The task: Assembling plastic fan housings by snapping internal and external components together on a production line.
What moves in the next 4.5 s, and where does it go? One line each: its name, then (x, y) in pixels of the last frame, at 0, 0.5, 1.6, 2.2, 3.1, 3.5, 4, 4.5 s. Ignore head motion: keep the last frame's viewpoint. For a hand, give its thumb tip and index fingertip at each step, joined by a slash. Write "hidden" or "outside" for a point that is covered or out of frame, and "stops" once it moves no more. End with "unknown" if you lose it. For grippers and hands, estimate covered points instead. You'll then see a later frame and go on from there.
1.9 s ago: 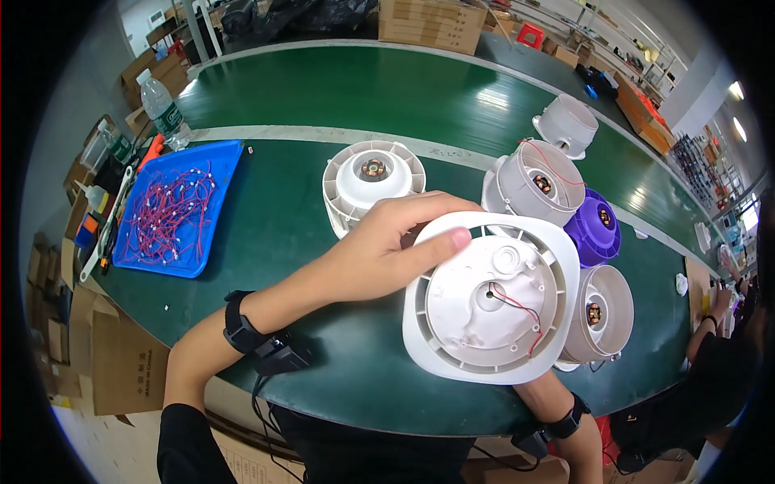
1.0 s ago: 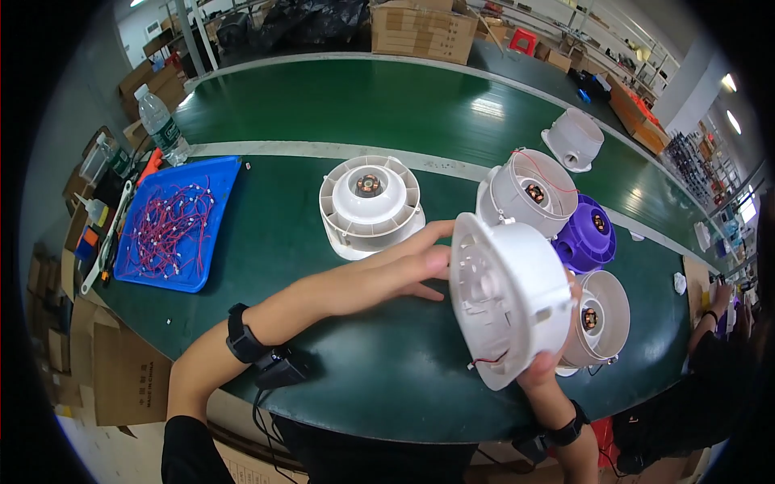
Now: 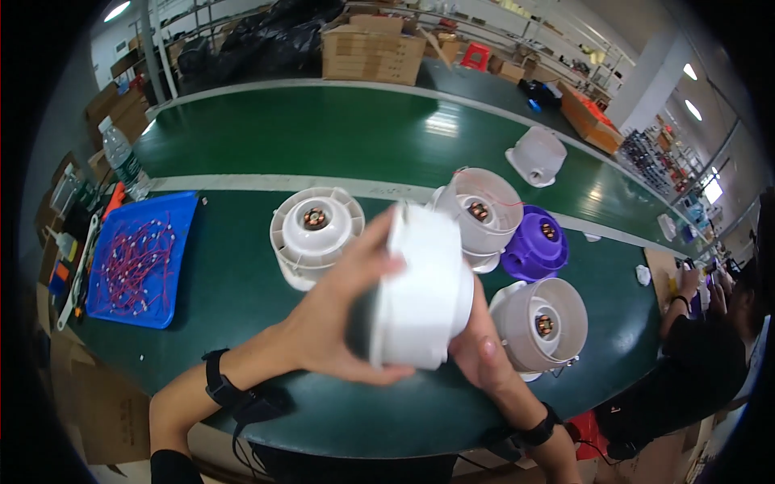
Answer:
white fan housing with copper motor: (420, 287) (429, 322) (465, 300) (453, 261) (447, 281) (398, 344) (346, 375) (365, 326)
white fan housing with copper motor: (316, 235) (316, 235) (316, 235) (316, 235) (316, 235) (323, 232) (317, 144) (334, 134)
left hand: (403, 366)/(408, 258) (399, 400)/(432, 280) (409, 349)/(407, 226) (408, 312)/(406, 215) (355, 340)/(391, 215) (334, 270)/(325, 181) (330, 158)/(302, 109) (361, 253)/(384, 258)
right hand: (486, 341)/(455, 251) (435, 390)/(452, 271) (540, 323)/(485, 267) (522, 282)/(501, 257) (492, 311)/(485, 270) (442, 384)/(449, 321) (397, 391)/(361, 393) (415, 352)/(402, 328)

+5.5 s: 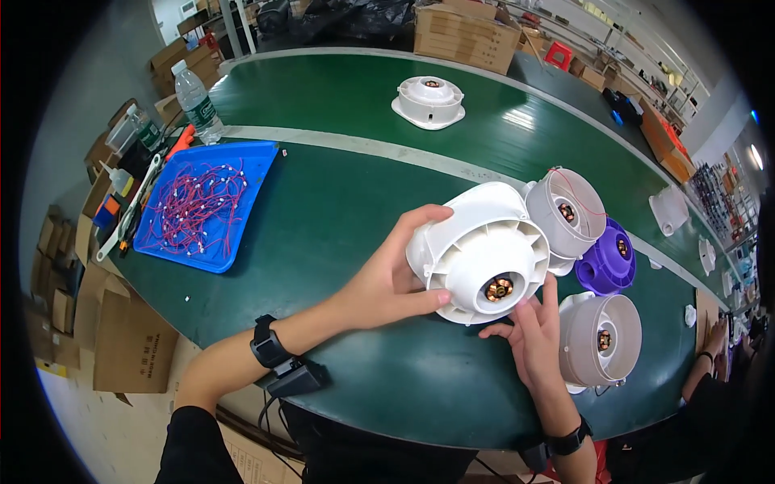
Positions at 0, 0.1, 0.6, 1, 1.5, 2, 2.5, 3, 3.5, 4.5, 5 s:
white fan housing with copper motor: (481, 255) (477, 257) (503, 296) (511, 309) (508, 311) (506, 290) (512, 284) (465, 270) (466, 274) (454, 277) (460, 280)
left hand: (449, 298)/(446, 208) (448, 298)/(446, 208) (448, 326)/(479, 288) (457, 336)/(478, 335) (459, 338)/(481, 336) (449, 319)/(464, 255) (449, 312)/(468, 261) (406, 239)/(431, 241) (413, 225)/(447, 256) (403, 224)/(436, 240) (408, 226)/(438, 243)
right hand: (518, 295)/(530, 260) (515, 296)/(525, 262) (552, 298)/(533, 265) (568, 328)/(538, 289) (562, 320)/(539, 306) (546, 322)/(556, 261) (530, 321)/(554, 264) (507, 314)/(508, 276) (531, 308)/(501, 297) (518, 318)/(526, 305) (515, 319)/(517, 311)

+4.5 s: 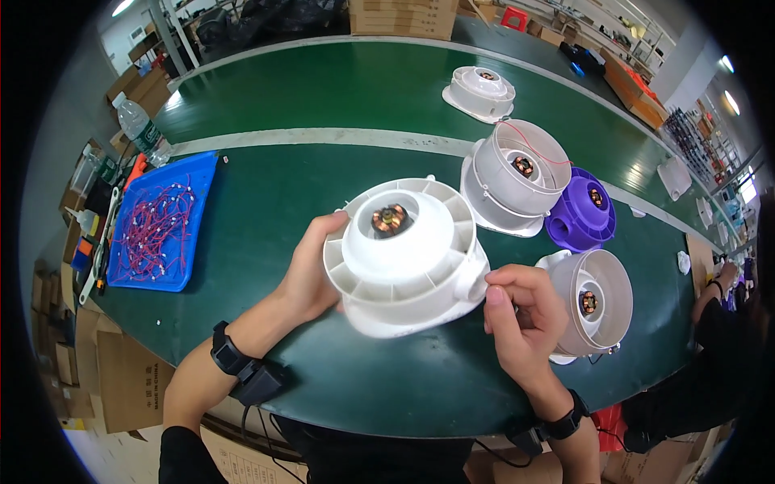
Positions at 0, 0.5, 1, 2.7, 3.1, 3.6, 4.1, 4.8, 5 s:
white fan housing with copper motor: (406, 255) (405, 259) (386, 232) (425, 253) (419, 265) (416, 274) (409, 269) stops
left hand: (338, 208)/(382, 219) (343, 209)/(383, 221) (320, 200)/(366, 199) (375, 321)/(361, 190) (380, 322)/(379, 206) (372, 329)/(382, 226) (361, 328)/(371, 216) (394, 330)/(413, 209) (406, 320)/(437, 204)
right hand: (480, 292)/(486, 276) (476, 294)/(477, 284) (515, 256)/(502, 273) (440, 263)/(440, 266) (433, 275)/(455, 289) (434, 280)/(463, 309) (433, 286)/(455, 312) (435, 299)/(460, 314) (431, 299)/(458, 317)

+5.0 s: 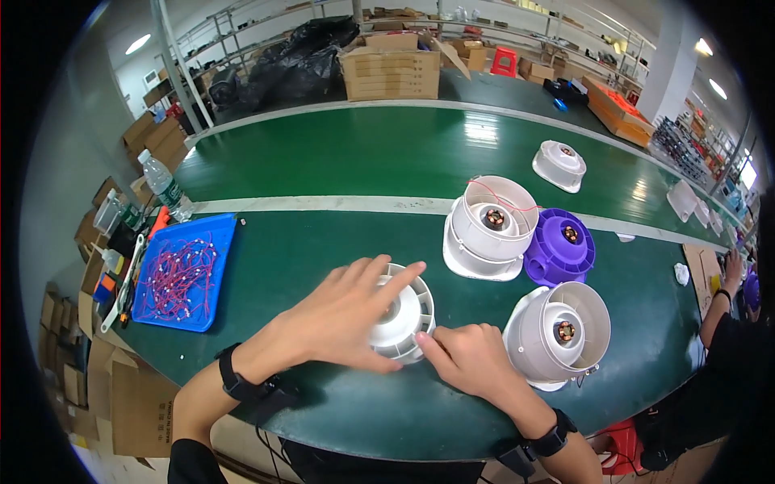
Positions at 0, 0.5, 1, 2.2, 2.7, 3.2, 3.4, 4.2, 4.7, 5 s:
white fan housing with copper motor: (390, 315) (301, 176) (258, 160) (310, 157) stops
white fan housing with copper motor: hidden hidden hidden outside outside outside outside (233, 473) (348, 313) (350, 313)
white plastic ring with red wire: hidden hidden hidden outside outside outside outside (171, 449) (335, 280) (337, 296)
left hand: (397, 357)/(416, 260) (317, 185)/(311, 136) (269, 161)/(245, 129) outside/(289, 461) outside outside outside outside/(213, 475) (321, 337)/(317, 329) (333, 355)/(338, 333)
right hand: (418, 339)/(446, 355) (423, 339)/(449, 358) (426, 355)/(442, 359) (436, 351)/(455, 342) unknown

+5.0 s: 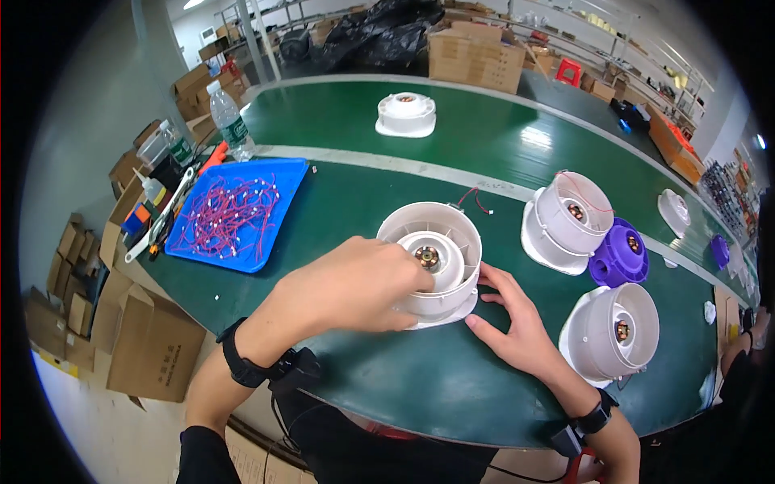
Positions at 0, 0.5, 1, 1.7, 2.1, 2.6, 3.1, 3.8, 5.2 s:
white fan housing with copper motor: (430, 276) (458, 264) (485, 245) (425, 272) (411, 283) (388, 277) (415, 283) (435, 269) (440, 261)
white plastic ring with red wire: (429, 253) (477, 235) (496, 211) (431, 257) (410, 269) (385, 267) (410, 273) (434, 255) (438, 250)
left hand: (403, 318)/(412, 295) (413, 209)/(412, 211) (438, 214)/(444, 212) (377, 258)/(391, 241) (363, 259)/(366, 245) (336, 249)/(336, 235) (367, 264)/(366, 255) (407, 321)/(420, 228) (418, 315)/(410, 217)
right hand: (469, 321)/(480, 262) (524, 284)/(530, 269) (535, 268)/(534, 280) (479, 302)/(478, 312) (455, 312)/(456, 320) (445, 301)/(451, 313) (461, 300)/(462, 309) (489, 284)/(481, 300) (494, 285)/(483, 289)

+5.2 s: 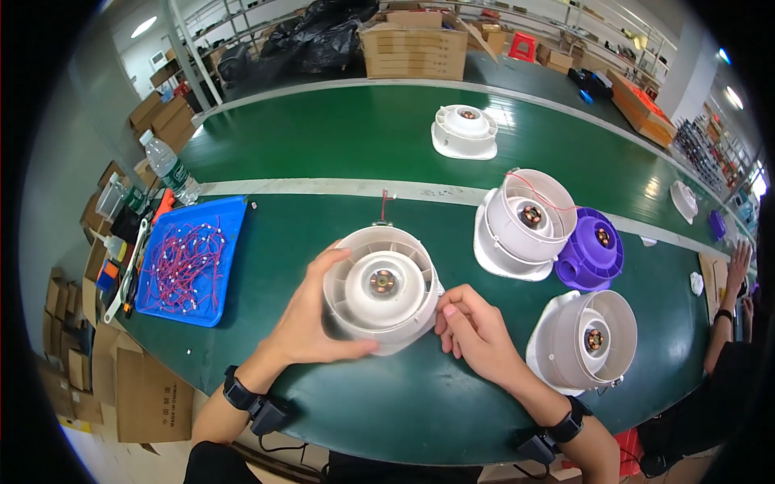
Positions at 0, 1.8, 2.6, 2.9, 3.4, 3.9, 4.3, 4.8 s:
white fan housing with copper motor: (383, 294) (420, 306) (438, 286) (434, 291) (398, 325) (406, 326) (427, 317) (413, 322)
white plastic ring with red wire: (380, 282) (386, 306) (310, 220) (314, 240) stops
left hand: (373, 348)/(347, 250) (367, 377)/(355, 281) (322, 269)/(269, 196) (322, 280)/(283, 202) (368, 403)/(366, 260) (376, 385)/(373, 277) (369, 355)/(373, 285) (348, 300)/(362, 331)
right hand: (447, 307)/(438, 311) (472, 309)/(443, 271) (501, 294)/(477, 255) (497, 300)/(469, 258) (435, 384)/(394, 385) (435, 378)/(448, 287) (492, 295)/(448, 300) (479, 302)/(449, 314)

